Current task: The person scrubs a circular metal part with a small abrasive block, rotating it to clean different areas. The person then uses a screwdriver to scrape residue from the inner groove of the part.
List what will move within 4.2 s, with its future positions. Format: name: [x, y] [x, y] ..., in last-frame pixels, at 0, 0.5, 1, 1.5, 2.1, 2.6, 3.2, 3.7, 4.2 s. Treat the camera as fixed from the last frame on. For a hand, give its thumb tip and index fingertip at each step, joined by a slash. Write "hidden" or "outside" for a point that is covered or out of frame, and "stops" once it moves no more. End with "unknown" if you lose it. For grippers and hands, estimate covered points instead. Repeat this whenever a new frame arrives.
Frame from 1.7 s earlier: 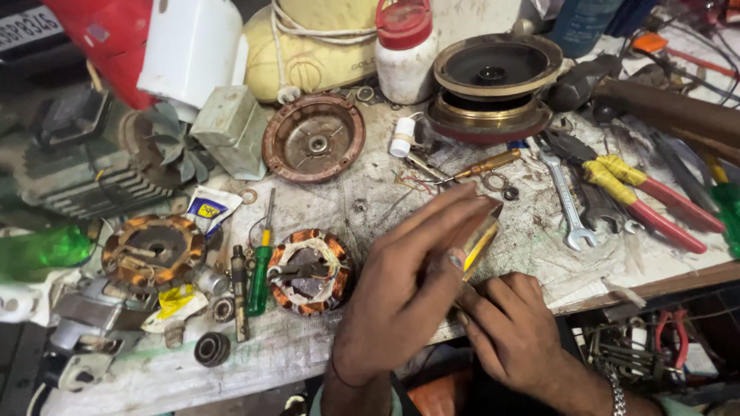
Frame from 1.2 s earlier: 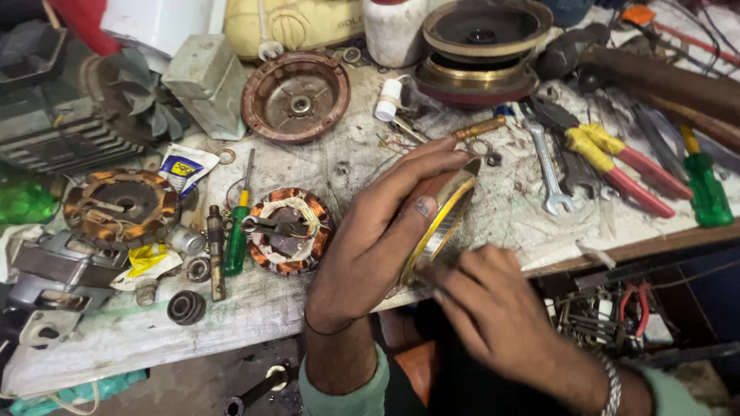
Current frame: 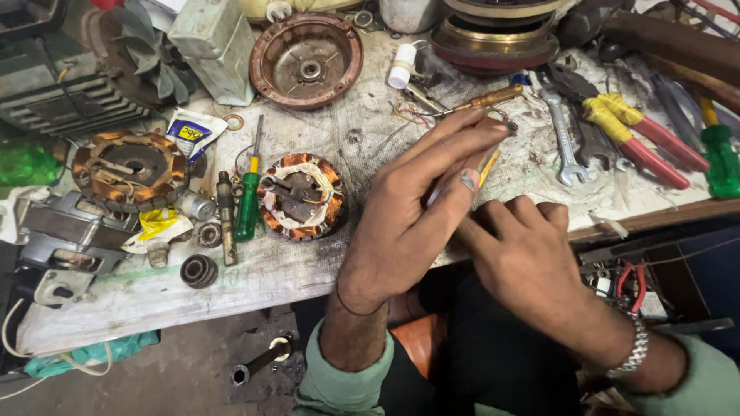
round maroon fan rotor housing with yellow ring: [474, 173] [469, 170] [461, 167] [466, 142] [474, 138] [475, 145] [469, 144] [468, 147] [472, 189]
small dark abrasive block: hidden hidden [438, 237] hidden hidden hidden hidden hidden [504, 245]
left hand: [461, 186]/[488, 144] [464, 181]/[491, 132] [470, 149]/[490, 114] [491, 142]/[498, 119] [502, 137]/[507, 107] [503, 142]/[507, 113] [501, 136]/[507, 104] [481, 151]/[494, 121] [478, 195]/[495, 146]
right hand: [470, 259]/[456, 232] [464, 259]/[449, 228] [462, 246]/[451, 220] [477, 240]/[467, 217] [480, 238]/[476, 219] [481, 243]/[476, 225] [477, 237]/[471, 222] [474, 248]/[462, 225] [467, 254]/[452, 249]

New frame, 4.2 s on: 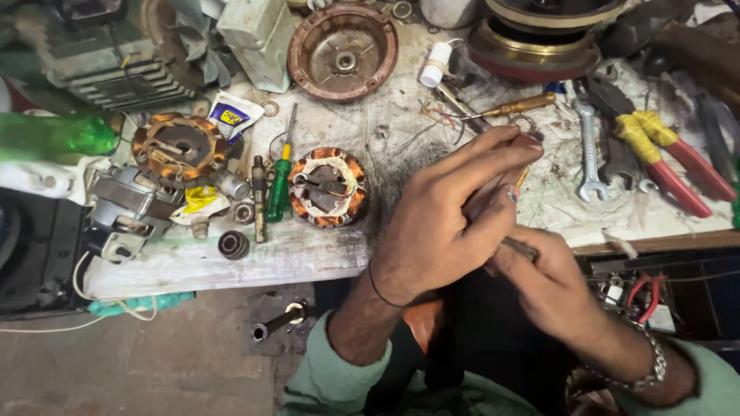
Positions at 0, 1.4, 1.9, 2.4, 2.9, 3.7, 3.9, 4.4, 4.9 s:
round maroon fan rotor housing with yellow ring: [491, 194] [471, 171] [479, 174] [458, 182] [479, 171] [470, 175] [464, 177] [475, 175] [470, 175]
small dark abrasive block: [518, 247] hidden hidden hidden [461, 247] hidden hidden hidden [463, 245]
left hand: [497, 202]/[520, 155] [463, 180]/[473, 143] [474, 190]/[487, 149] [463, 209]/[453, 130] [471, 193]/[468, 136] [464, 202]/[450, 151] [460, 192]/[445, 138] [479, 190]/[462, 131] [464, 194]/[457, 136]
right hand: [481, 252]/[467, 245] [487, 237]/[473, 200] [463, 251]/[461, 234] [459, 262]/[454, 241] [459, 259]/[452, 232] [456, 254]/[450, 243] [458, 264]/[456, 237] [458, 248]/[453, 227] [465, 259]/[455, 227]

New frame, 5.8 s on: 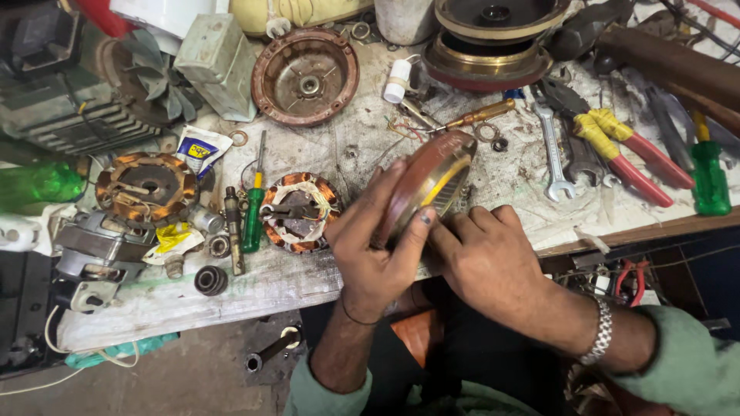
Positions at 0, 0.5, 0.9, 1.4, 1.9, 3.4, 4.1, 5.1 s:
round maroon fan rotor housing with yellow ring: [425, 191] [428, 192] [438, 184] [442, 184] [435, 184] [440, 195] [446, 194] [433, 200]
left hand: [426, 211]/[398, 163] [428, 212]/[397, 160] [442, 202]/[414, 148] [443, 205]/[422, 152] [445, 201]/[415, 153] [438, 223]/[416, 172] [444, 223]/[424, 179] [426, 232]/[407, 181]
right hand: [446, 264]/[440, 231] [435, 274]/[431, 247] [446, 255]/[443, 230] [440, 256]/[437, 252] [448, 256]/[443, 231] [459, 266]/[454, 235] [460, 265]/[460, 231] [444, 266]/[439, 255]

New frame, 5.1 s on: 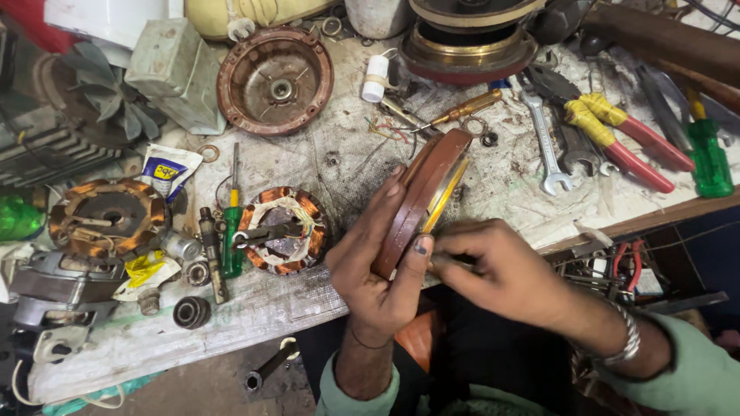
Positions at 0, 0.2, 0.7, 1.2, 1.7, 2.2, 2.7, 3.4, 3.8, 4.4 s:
small dark abrasive block: [456, 259] [450, 272] hidden hidden hidden hidden [451, 263] [448, 230] [437, 242] [449, 261]
left hand: [419, 237]/[394, 185] [414, 236]/[387, 186] [419, 226]/[381, 177] [416, 229]/[383, 190] [422, 230]/[379, 180] [419, 226]/[386, 184] [418, 228]/[388, 187] [417, 226]/[391, 185] [404, 228]/[385, 187] [402, 229]/[382, 182]
right hand: [440, 266]/[435, 255] [436, 279]/[426, 262] [440, 271]/[433, 240] [440, 269]/[436, 243] [441, 282]/[437, 248] [444, 274]/[439, 244] [430, 277]/[418, 258] [442, 251]/[423, 247] [431, 267]/[419, 251] [434, 271]/[424, 250]

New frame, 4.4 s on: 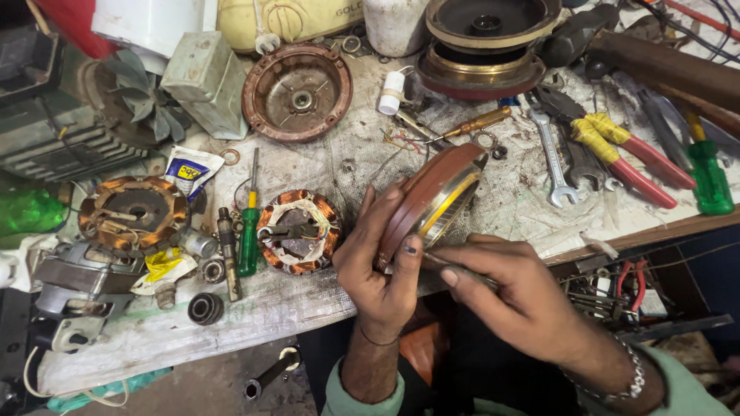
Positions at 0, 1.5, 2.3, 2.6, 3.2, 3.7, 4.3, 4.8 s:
round maroon fan rotor housing with yellow ring: [432, 206] [440, 201] [438, 201] [434, 203] [440, 205] [476, 219] [458, 193] [449, 205]
small dark abrasive block: [457, 270] [509, 207] [492, 202] [508, 233] [576, 224] [610, 188] [576, 176] [570, 201]
left hand: [413, 236]/[394, 191] [403, 254]/[407, 194] [405, 249]/[409, 194] [389, 251]/[398, 193] [432, 234]/[408, 197] [410, 247]/[401, 209] [362, 208]/[420, 162] [343, 228]/[404, 175]
right hand: [442, 280]/[432, 260] [511, 221]/[485, 199] [495, 207]/[470, 198] [507, 245]/[487, 221] [584, 235]/[574, 210] [612, 218]/[619, 181] [537, 193]/[567, 135] [527, 225]/[577, 150]

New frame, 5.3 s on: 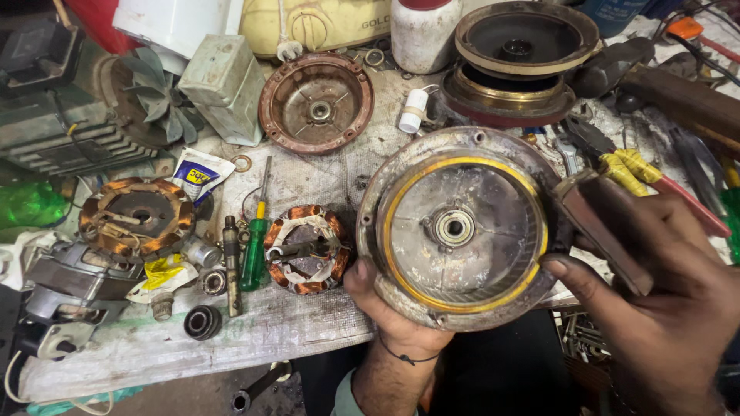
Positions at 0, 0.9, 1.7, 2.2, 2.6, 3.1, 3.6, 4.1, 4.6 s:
round maroon fan rotor housing with yellow ring: [459, 230] [487, 243] [476, 240] [476, 244] [469, 244] [450, 241] [441, 239] [442, 238] [450, 248]
small dark abrasive block: [604, 233] [508, 270] [483, 311] [509, 310] [474, 318] [515, 335] [692, 196] [661, 198] [680, 199]
left hand: [353, 260]/[415, 205] [423, 304]/[457, 229] [401, 302]/[446, 242] [401, 304]/[446, 247] [387, 298]/[432, 240] [377, 302]/[418, 233] [355, 296]/[403, 223] [365, 300]/[407, 229] [344, 298]/[397, 224]
right hand: [549, 264]/[602, 184] [503, 280]/[503, 230] [476, 320]/[469, 274] [491, 330]/[488, 271] [473, 341]/[463, 273] [534, 337]/[499, 281] [620, 216]/[678, 174] [628, 204]/[659, 171] [681, 220]/[674, 197]

